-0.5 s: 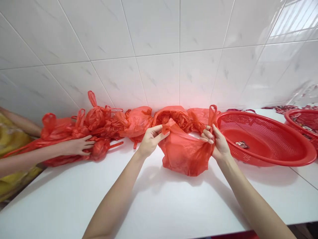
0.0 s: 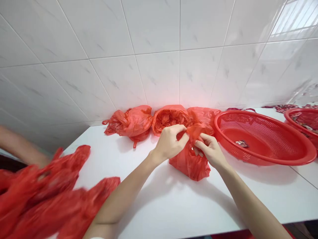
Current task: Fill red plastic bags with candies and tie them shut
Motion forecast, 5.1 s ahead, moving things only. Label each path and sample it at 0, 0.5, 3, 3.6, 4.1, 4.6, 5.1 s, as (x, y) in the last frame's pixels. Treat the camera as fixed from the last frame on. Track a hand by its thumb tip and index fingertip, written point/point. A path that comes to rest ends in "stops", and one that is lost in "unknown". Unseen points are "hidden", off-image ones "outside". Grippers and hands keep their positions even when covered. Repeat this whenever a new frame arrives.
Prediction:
red plastic bag with handles: hidden hidden hidden hidden (169, 117) (183, 139) (192, 140)
left hand: (187, 133)/(189, 137) (186, 144)/(179, 149) (162, 159)/(164, 156) (173, 133)/(176, 129) (165, 112)/(166, 113) (189, 153)/(188, 150) (185, 167)/(182, 166)
right hand: (192, 142)/(193, 145) (194, 145)/(186, 143) (247, 141)/(249, 137) (237, 141)/(239, 139) (201, 138)/(197, 134) (185, 135)/(183, 126) (212, 132)/(206, 132)

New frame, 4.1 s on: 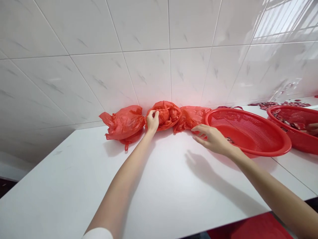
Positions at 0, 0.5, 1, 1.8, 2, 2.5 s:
red plastic bag with handles: (162, 118) (176, 139) (185, 140) (177, 162) (176, 168) (174, 171)
left hand: (157, 112)/(159, 113) (182, 153)/(181, 150) (179, 167)/(176, 167) (158, 171)/(158, 165) (157, 176)/(158, 166) (143, 175)/(151, 168)
right hand: (193, 137)/(190, 134) (177, 135)/(175, 126) (203, 131)/(198, 131) (205, 140)/(193, 137) (197, 153)/(190, 136) (196, 174)/(185, 166)

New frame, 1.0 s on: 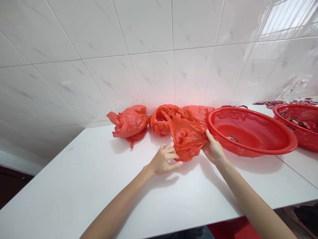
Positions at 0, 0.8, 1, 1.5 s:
red plastic bag with handles: (188, 137) (180, 158) (179, 163) (177, 167)
left hand: (181, 163)/(179, 163) (162, 167)/(162, 161) (161, 171)/(161, 162) (148, 169)/(155, 164)
right hand: (206, 128)/(200, 128) (207, 136)/(195, 134) (199, 148)/(192, 132) (198, 170)/(188, 163)

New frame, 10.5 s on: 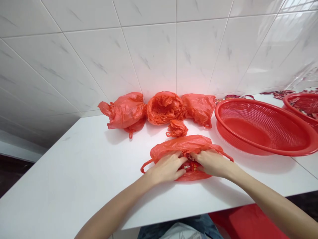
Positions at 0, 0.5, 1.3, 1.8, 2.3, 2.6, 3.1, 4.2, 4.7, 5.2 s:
red plastic bag with handles: (187, 157) (183, 146) stops
dark red candy packet with white label: (177, 156) (176, 148) (179, 144) (179, 146) (180, 148) (181, 149) (181, 152) (173, 148) (176, 150) (175, 146)
dark red candy packet: (191, 157) (187, 143) hidden hidden hidden hidden hidden (174, 143) stops
left hand: (182, 168)/(184, 166) (180, 151)/(183, 147) (178, 144)/(180, 148) (178, 145)/(179, 152) (178, 148)/(179, 156) (179, 150)/(183, 156) (178, 148)/(177, 159) (166, 157)/(173, 150) (170, 152)/(179, 153) (171, 149)/(177, 140)
right hand: (199, 162)/(195, 162) (190, 143)/(187, 146) (184, 147)/(183, 150) (184, 150)/(184, 155) (186, 152)/(186, 157) (183, 154)/(184, 158) (183, 153)/(184, 158) (213, 158)/(207, 151) (205, 165)/(202, 153) (201, 164)/(201, 147)

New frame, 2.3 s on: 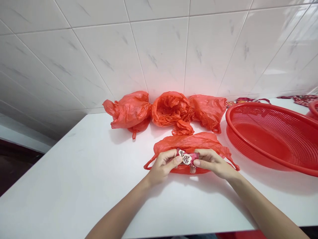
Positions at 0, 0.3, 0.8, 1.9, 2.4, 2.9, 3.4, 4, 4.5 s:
dark red candy packet with white label: (187, 158) (187, 159) (187, 161) (178, 156) (181, 155) (180, 150) (193, 176) (197, 207) (193, 209)
left hand: (184, 156)/(184, 165) (185, 159)/(189, 165) (184, 156)/(182, 168) (170, 165)/(177, 157) (174, 158)/(184, 159) (176, 154)/(182, 144) (200, 191)/(196, 161) (200, 232)/(197, 198) (197, 232)/(201, 222)
right hand: (193, 162)/(192, 167) (190, 163)/(190, 167) (190, 162)/(190, 167) (225, 172)/(217, 163) (213, 176)/(209, 162) (208, 175)/(209, 156) (219, 186)/(217, 185) (208, 210)/(206, 223) (203, 210)/(202, 225)

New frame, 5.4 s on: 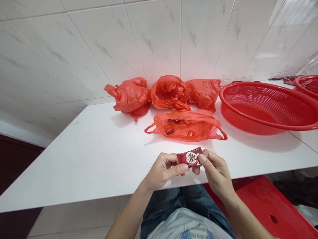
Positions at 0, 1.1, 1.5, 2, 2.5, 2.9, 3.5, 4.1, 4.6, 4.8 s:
red plastic bag with handles: (186, 126) (186, 126) (186, 126) (186, 126) (186, 126) (186, 126) (193, 109) (180, 109) (167, 118) (167, 120)
dark red candy packet with white label: (191, 158) (194, 156) (194, 160) (195, 160) (173, 131) (173, 131) hidden hidden hidden hidden
left hand: (192, 167)/(196, 169) (192, 162)/(185, 175) (190, 167)/(196, 178) (192, 167)/(199, 179) (183, 138)/(184, 150) (155, 136)/(149, 127) (141, 76)/(142, 89) (136, 40)/(138, 62) (141, 118)/(143, 114) (152, 135)/(153, 124)
right hand: (200, 156)/(198, 169) (204, 154)/(200, 167) (203, 153)/(201, 169) (204, 153)/(202, 169) (207, 146)/(203, 148) (223, 145)/(227, 140) (256, 86)/(248, 96) (235, 56)/(230, 69) (200, 129)/(197, 107) (187, 138)/(182, 116)

